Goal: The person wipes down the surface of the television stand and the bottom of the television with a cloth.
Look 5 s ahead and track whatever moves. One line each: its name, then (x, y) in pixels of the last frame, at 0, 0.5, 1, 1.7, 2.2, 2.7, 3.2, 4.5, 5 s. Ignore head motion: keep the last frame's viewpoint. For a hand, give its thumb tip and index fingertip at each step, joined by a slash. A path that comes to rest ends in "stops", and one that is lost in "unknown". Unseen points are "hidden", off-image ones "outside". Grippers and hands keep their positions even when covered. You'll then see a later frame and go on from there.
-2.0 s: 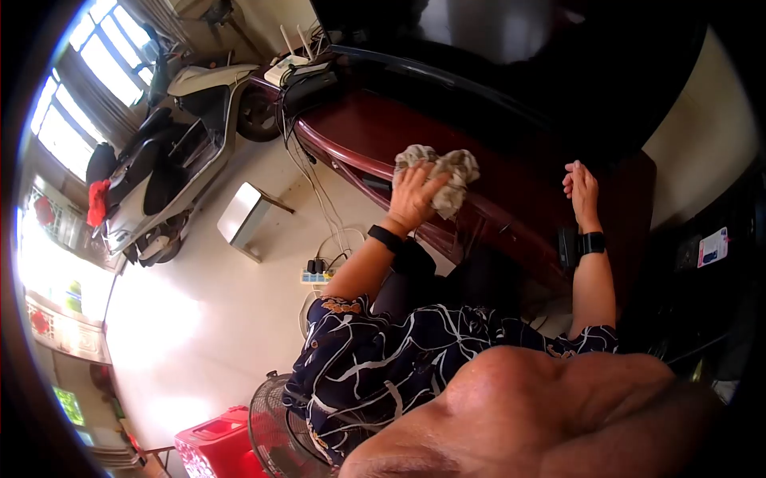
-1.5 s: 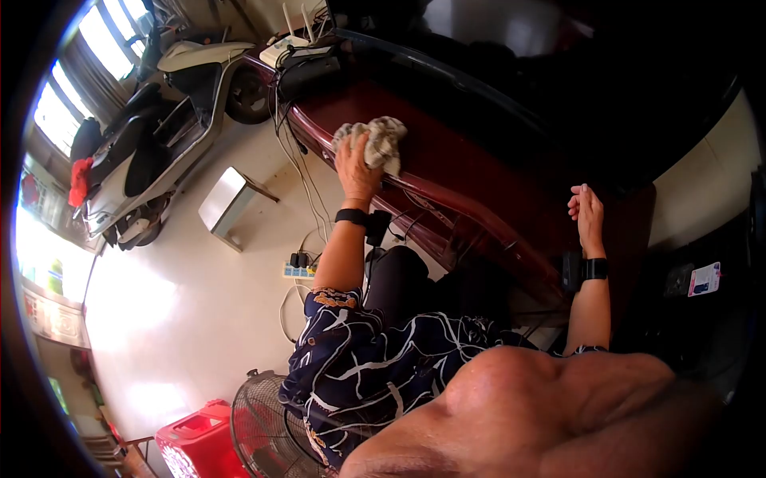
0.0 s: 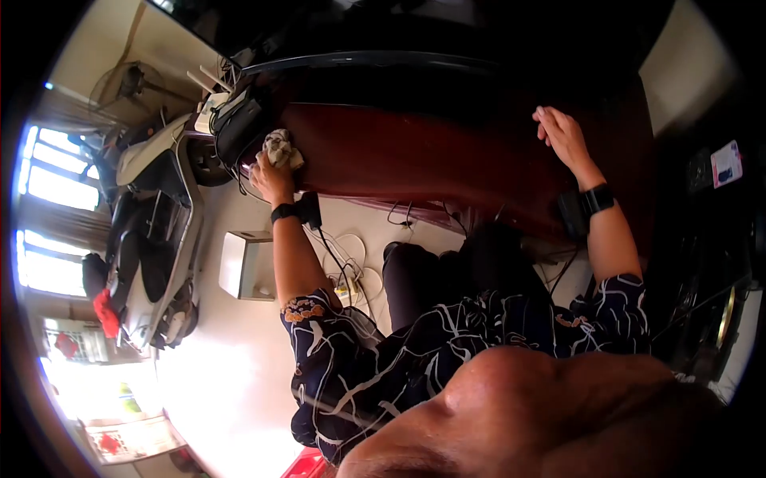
crumpled beige cloth: (280, 149) (364, 162) (459, 174) (416, 132) (401, 126) (465, 148) (477, 173) (492, 251) (636, 236)
left hand: (285, 155)/(264, 146) (381, 174)/(359, 150) (479, 204)/(478, 168) (413, 141)/(411, 108) (402, 135)/(397, 105) (479, 160)/(480, 131) (476, 191)/(486, 167) (490, 267)/(479, 224) (507, 221)/(511, 183)
right hand: (540, 103)/(535, 115) (538, 108)/(534, 123) (536, 108)/(534, 125) (537, 113)/(534, 124) (536, 109)/(534, 123) (534, 106)/(531, 118) (540, 105)/(533, 115) (526, 284)/(520, 225) (634, 246)/(651, 221)

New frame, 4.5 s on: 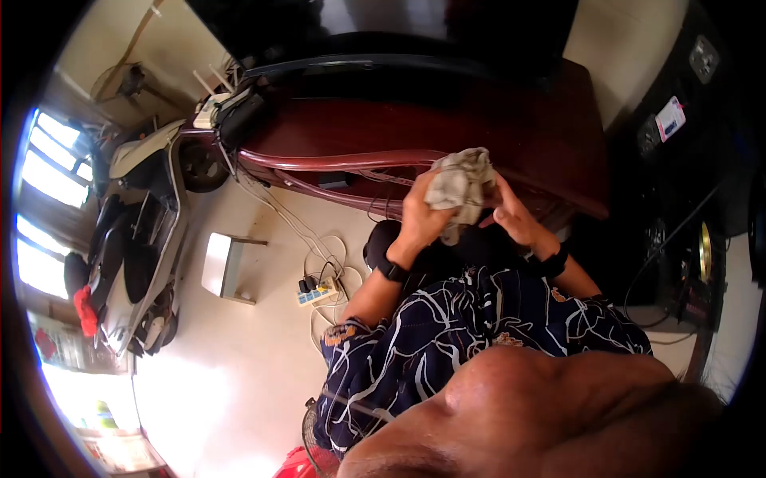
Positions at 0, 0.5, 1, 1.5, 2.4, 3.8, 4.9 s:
crumpled beige cloth: (461, 186) (588, 175) (506, 153) (473, 151) (578, 116) hidden (485, 106)
left hand: (461, 200)/(448, 165) (472, 168)/(472, 135) (437, 152)/(437, 122) (437, 150)/(432, 127) (432, 145)/(429, 126) stops
right hand: (493, 205)/(483, 169) (588, 181)/(600, 163) (492, 181)/(492, 152) (477, 186)/(467, 158) (578, 133)/(580, 107) (554, 79)/(560, 65) (488, 125)/(484, 103)

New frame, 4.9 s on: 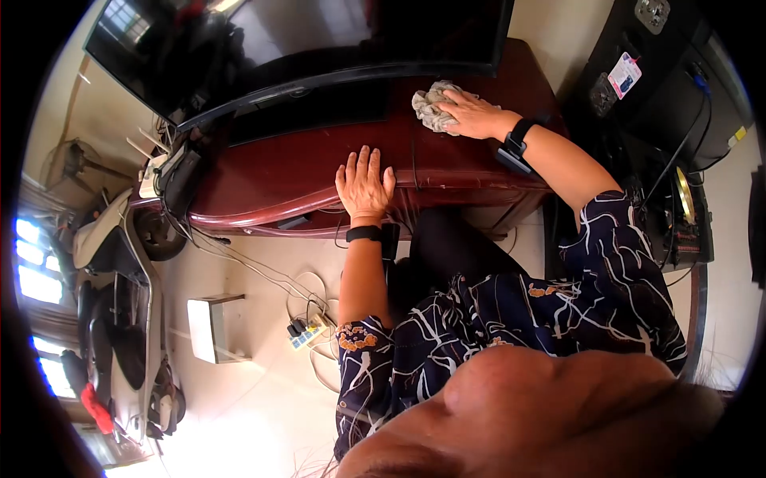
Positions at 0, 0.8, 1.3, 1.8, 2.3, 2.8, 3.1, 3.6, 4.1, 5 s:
crumpled beige cloth: (438, 105) (433, 97) (485, 165) (536, 115) (511, 49) (514, 45) (514, 45) (536, 65) (551, 122) (475, 115)
left hand: (386, 164)/(375, 146) (387, 164)/(375, 145) (386, 162)/(375, 144) (385, 163)/(376, 147) (389, 164)/(375, 147) (387, 165)/(371, 147) (386, 163)/(367, 147) (386, 164)/(367, 147) (386, 163)/(368, 146) (139, 243)/(207, 62)
right hand: (446, 126)/(435, 102) (431, 114)/(425, 96) (496, 198)/(482, 176) (540, 133)/(538, 109) (510, 57)/(506, 44) (507, 47)/(504, 35) (506, 42)/(511, 27) (527, 68)/(540, 58) (547, 141)/(556, 112) (467, 139)/(465, 109)

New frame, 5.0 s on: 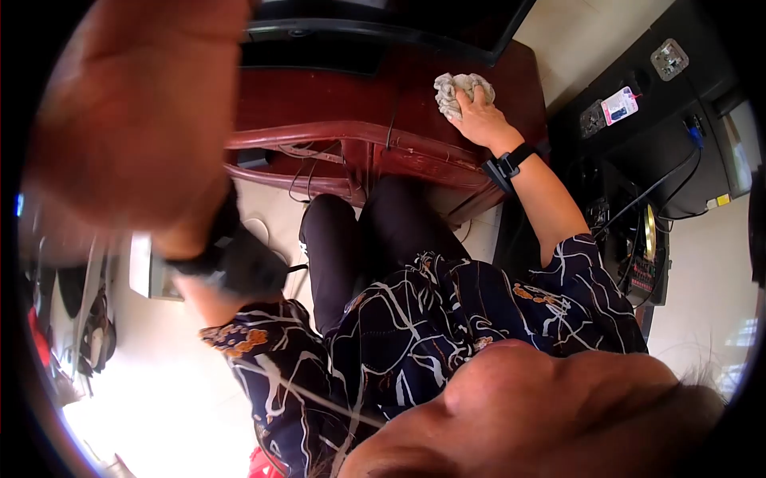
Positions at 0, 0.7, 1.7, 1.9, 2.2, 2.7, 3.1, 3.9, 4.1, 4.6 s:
left hand: (125, 32)/outside (586, 471)/(645, 413) outside/(612, 430) (542, 477)/(607, 428) outside/(603, 441) (480, 464)/(564, 420) (510, 409)/(581, 357) (532, 412)/(597, 356) (534, 415)/(600, 359) (543, 427)/(610, 369)
right hand: (447, 114)/(453, 88) (453, 119)/(457, 87) (453, 119)/(460, 88) (454, 118)/(461, 88) (456, 120)/(463, 89) (458, 122)/(463, 87) (455, 121)/(463, 87) (455, 120)/(461, 87) (455, 121)/(461, 87) (501, 77)/(495, 40)

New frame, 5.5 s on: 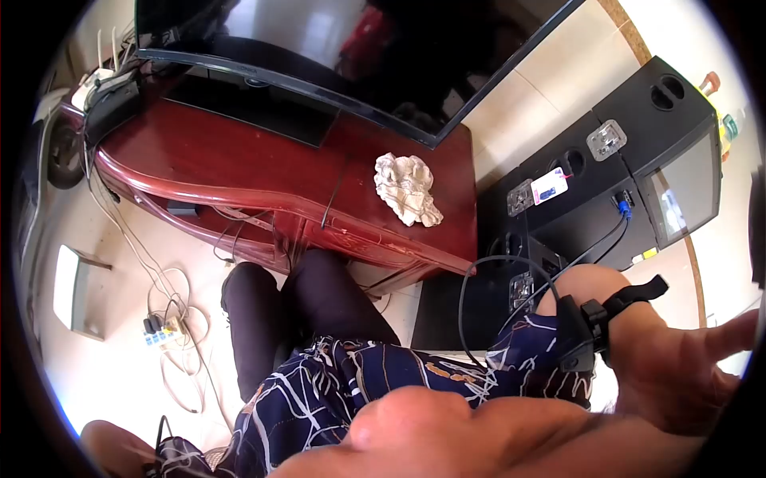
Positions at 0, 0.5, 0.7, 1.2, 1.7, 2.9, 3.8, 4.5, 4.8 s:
crumpled beige cloth: (406, 189) (406, 189) (401, 179) (400, 177) (428, 159) (242, 64) (204, 59) (308, 101) (373, 138)
left hand: outside/(561, 429) (468, 465)/(518, 405) (366, 449)/(384, 378) (234, 440)/(171, 454) (239, 168)/(233, 146) (253, 156)/(239, 143) (253, 160)/(244, 139) (257, 157)/(246, 146) (257, 157)/(246, 147)

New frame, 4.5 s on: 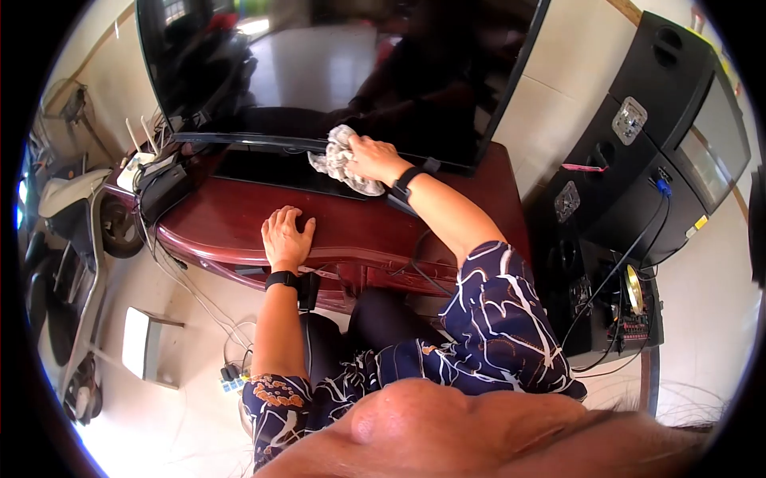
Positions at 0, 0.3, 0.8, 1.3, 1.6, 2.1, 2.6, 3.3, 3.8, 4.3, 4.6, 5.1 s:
crumpled beige cloth: (345, 160) (412, 181) (470, 205) (460, 188) (531, 88) (530, 39) (441, 153) (441, 96) (423, 164) (446, 236) stops
right hand: (349, 160)/(356, 141) (432, 182)/(442, 165) (489, 211)/(501, 204) (479, 178)/(489, 173) (558, 63)/(569, 56) (511, 38)/(529, 12) (439, 166)/(427, 151) (453, 89)/(438, 69) (442, 166)/(426, 154) (466, 259)/(456, 239) (464, 281)/(466, 246) (449, 271)/(450, 239)

